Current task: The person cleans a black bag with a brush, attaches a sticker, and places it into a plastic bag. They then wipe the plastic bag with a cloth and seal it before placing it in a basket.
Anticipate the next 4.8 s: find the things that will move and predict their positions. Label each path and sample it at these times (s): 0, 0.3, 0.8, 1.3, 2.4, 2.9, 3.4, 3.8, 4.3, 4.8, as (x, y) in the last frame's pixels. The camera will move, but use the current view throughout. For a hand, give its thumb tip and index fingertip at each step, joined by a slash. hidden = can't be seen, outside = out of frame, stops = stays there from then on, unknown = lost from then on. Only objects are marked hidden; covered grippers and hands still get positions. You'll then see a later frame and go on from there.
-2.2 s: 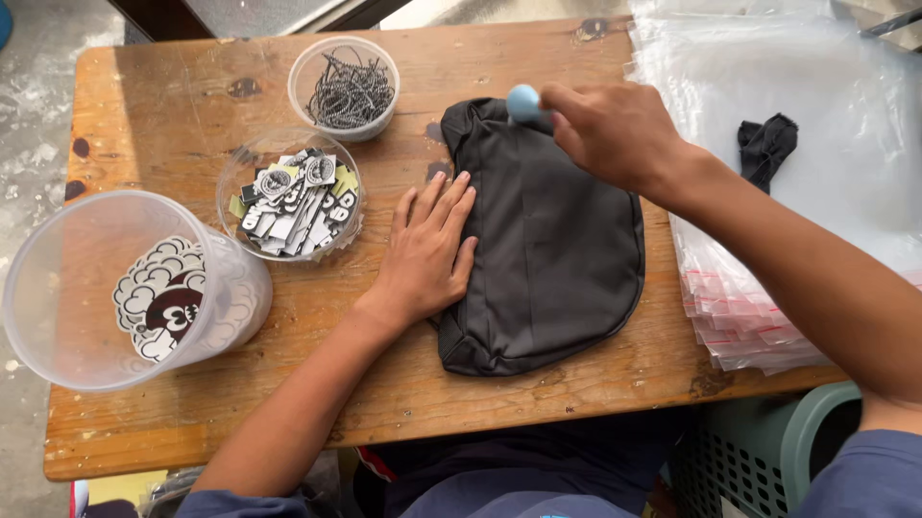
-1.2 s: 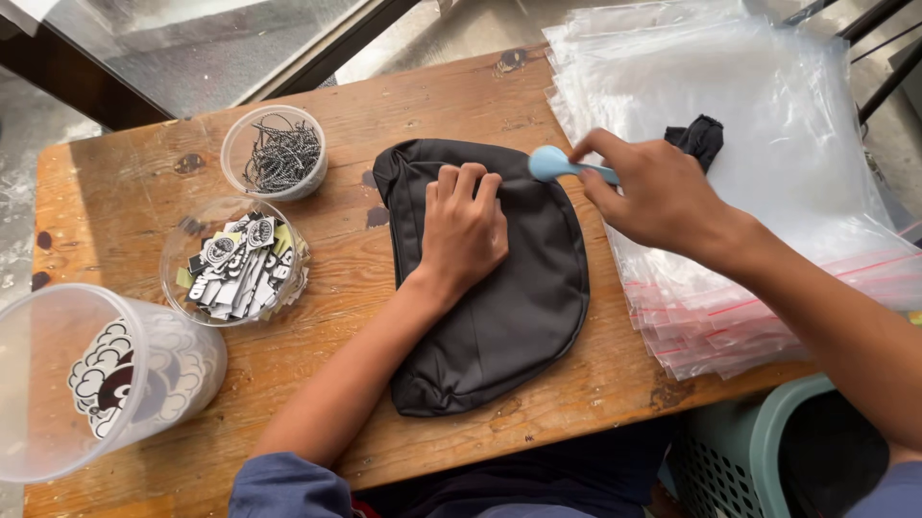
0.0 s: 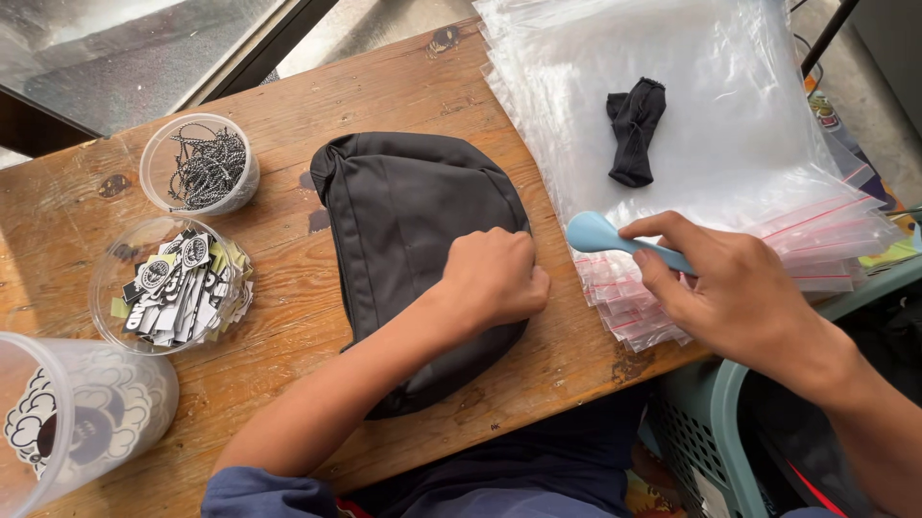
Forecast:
black zippered bag: (421, 262) (415, 258) (400, 255) (399, 253) (411, 284) (415, 297) (414, 276) (452, 244) (404, 272) (412, 284)
light blue brush: (631, 245) (582, 240) (531, 249) (553, 266) (414, 389) (336, 234) (316, 218) (459, 111) (468, 214) (702, 179)
left hand: (530, 273)/(510, 282) (504, 238)/(476, 258) (451, 214)/(449, 240) (478, 288)/(467, 287) (329, 293)/(331, 255) (259, 292)/(245, 271) (206, 345)/(214, 322) (270, 348)/(270, 322) (426, 334)/(435, 320) (439, 331)/(446, 320)
right hand: (644, 260)/(632, 237) (594, 255)/(582, 232) (543, 266)/(527, 245) (559, 279)/(550, 260) (422, 396)/(396, 384) (321, 269)/(355, 229) (334, 267)/(343, 241) (447, 183)/(468, 160) (472, 242)/(489, 223) (725, 212)/(724, 187)

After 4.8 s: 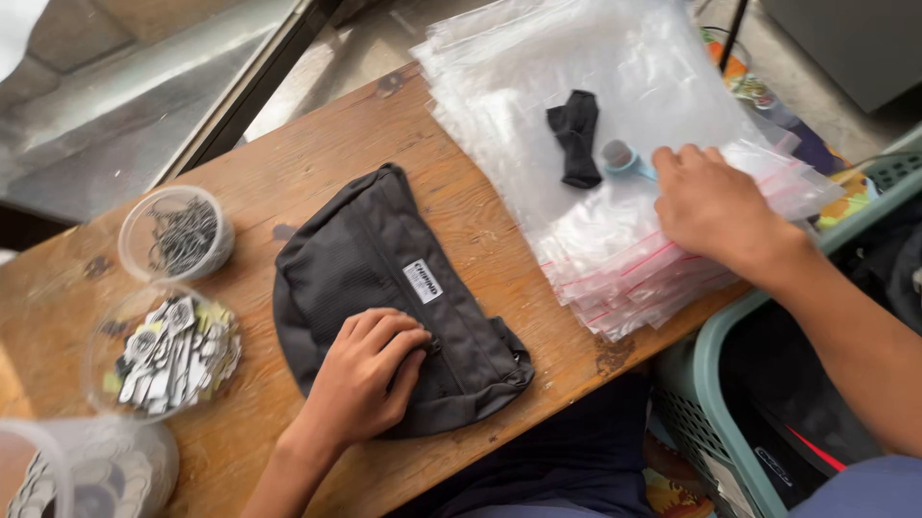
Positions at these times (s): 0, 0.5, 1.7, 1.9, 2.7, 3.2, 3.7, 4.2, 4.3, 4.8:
skull and crossbones tag: hidden hidden hidden hidden outside (419, 310) (407, 321) stops
left hand: (420, 352)/(425, 341) (204, 418)/(208, 411) outside outside outside (412, 294)/(421, 273) (392, 303)/(391, 285) stops
right hand: (672, 198)/(667, 176) (301, 296)/(303, 269) outside outside (68, 444)/(52, 421) (460, 232)/(438, 230) (426, 301)/(418, 297) (430, 306)/(418, 306) (431, 303)/(419, 305) (441, 300)/(426, 276)

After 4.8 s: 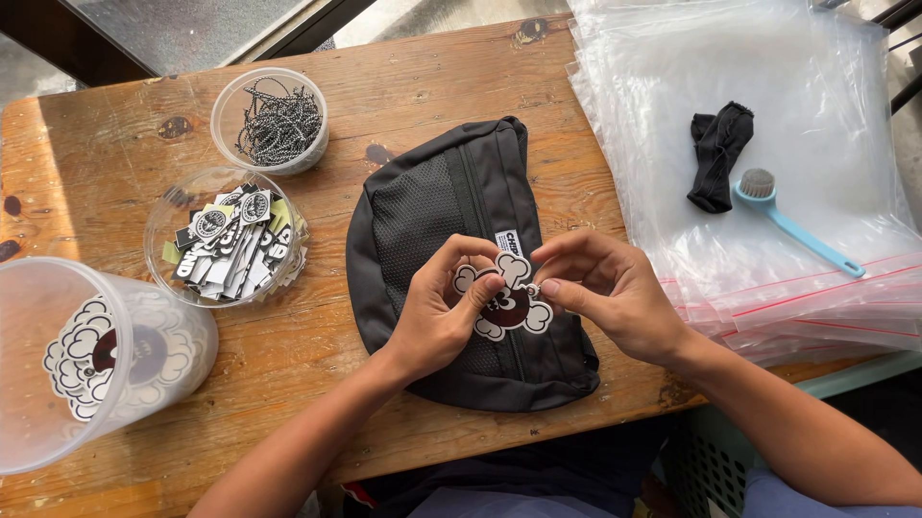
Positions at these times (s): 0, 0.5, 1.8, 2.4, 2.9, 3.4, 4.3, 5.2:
skull and crossbones tag: (503, 298) (506, 299) (502, 298) (508, 306) (535, 330) (538, 322) stops
black and white tag string: (532, 286) (534, 289) (531, 291) (542, 296) (568, 323) (565, 324) (570, 318) (582, 317)
left hand: (496, 274)/(501, 255) (499, 277)/(503, 256) (500, 278)/(502, 256) (509, 284)/(514, 266) (535, 312)/(543, 291) (553, 343)/(585, 289) (566, 332)/(580, 293) (579, 323)/(589, 295)
right hand: (548, 285)/(537, 255) (544, 285)/(540, 258) (544, 284)/(536, 267) (556, 288)/(549, 287) (579, 321)/(575, 318) (571, 330)/(567, 327) (582, 323)/(577, 317) (600, 318)/(591, 316)

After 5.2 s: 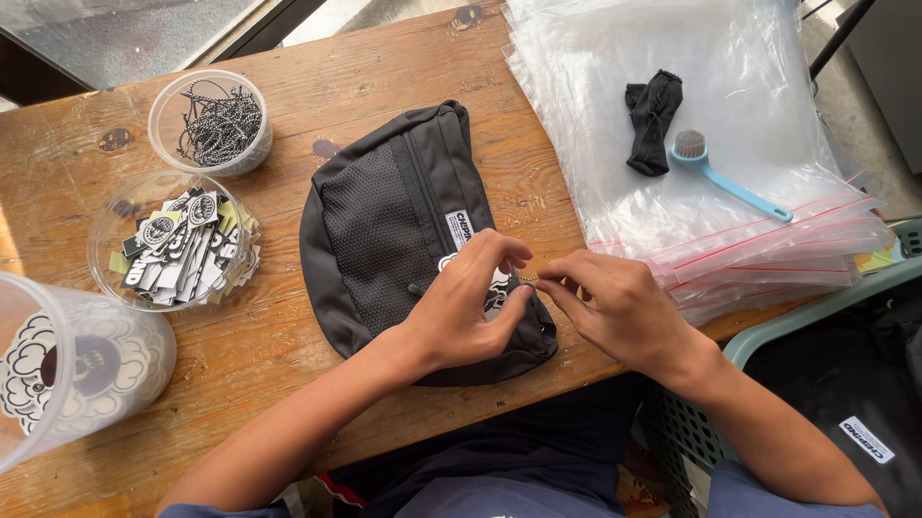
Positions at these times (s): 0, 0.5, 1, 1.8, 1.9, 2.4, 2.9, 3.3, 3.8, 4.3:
left hand: (526, 288)/(532, 259) (531, 283)/(530, 283) (535, 290)/(536, 291) (530, 306)/(533, 310) (530, 306)/(533, 310) (537, 308)/(540, 313) (539, 304)/(538, 306) (539, 306)/(534, 308) (542, 305)/(544, 287) (494, 288)/(522, 254)
right hand: (547, 281)/(537, 280) (533, 317)/(552, 309) (560, 281)/(565, 292) (560, 279)/(564, 290) (557, 286)/(565, 296) (548, 283)/(557, 292) (543, 295)/(551, 291) (545, 319)/(556, 323) (549, 317)/(565, 322) (554, 297)/(559, 306)

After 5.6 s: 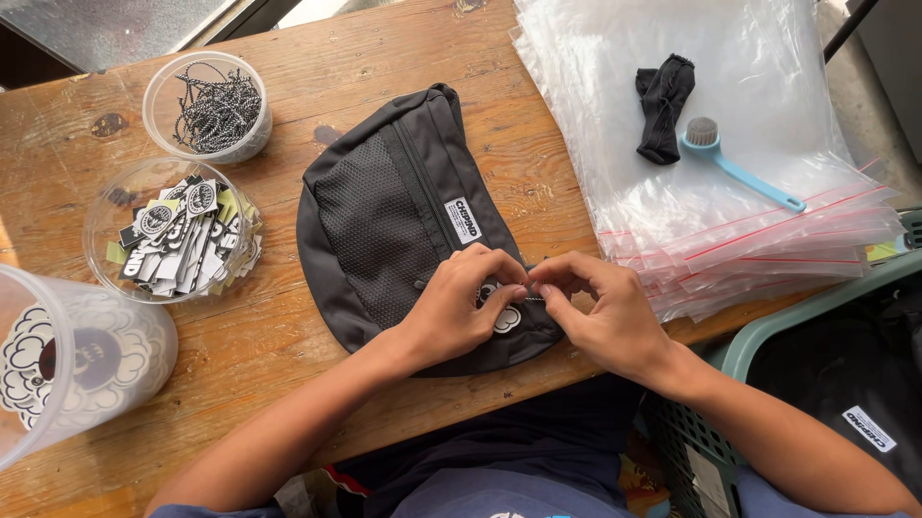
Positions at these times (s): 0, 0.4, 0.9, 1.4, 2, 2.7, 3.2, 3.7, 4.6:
right hand: (542, 285)/(529, 277) (535, 285)/(531, 279) (540, 282)/(528, 276) (534, 289)/(549, 254) (534, 291)/(539, 279) (532, 292)/(534, 277) (532, 289)/(528, 294) (530, 291)/(529, 281) (530, 292)/(522, 301)

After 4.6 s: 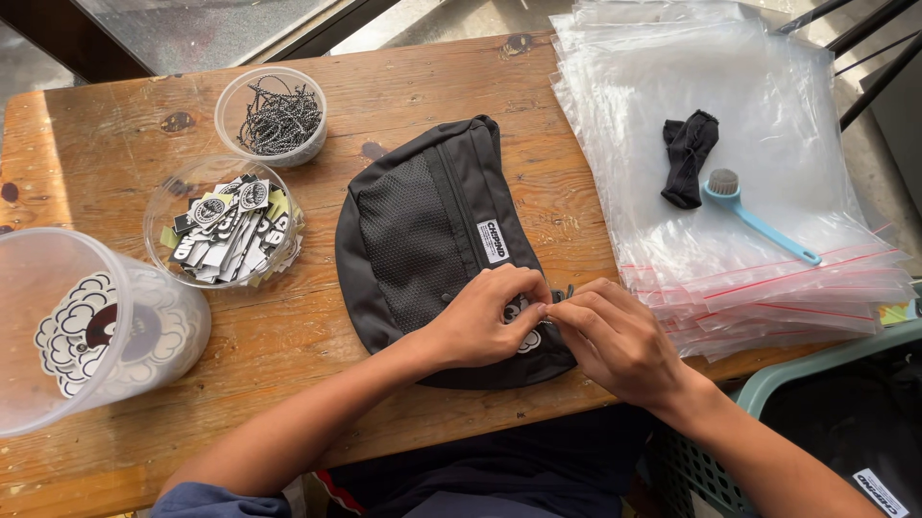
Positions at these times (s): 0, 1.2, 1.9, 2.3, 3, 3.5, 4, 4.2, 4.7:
right hand: (558, 310)/(551, 318) (546, 316)/(545, 322) (563, 307)/(556, 312) (562, 309)/(566, 313) (572, 315)/(580, 330) (559, 320)/(569, 333) (565, 318)/(571, 332) (572, 312)/(577, 326) (570, 308)/(568, 327)

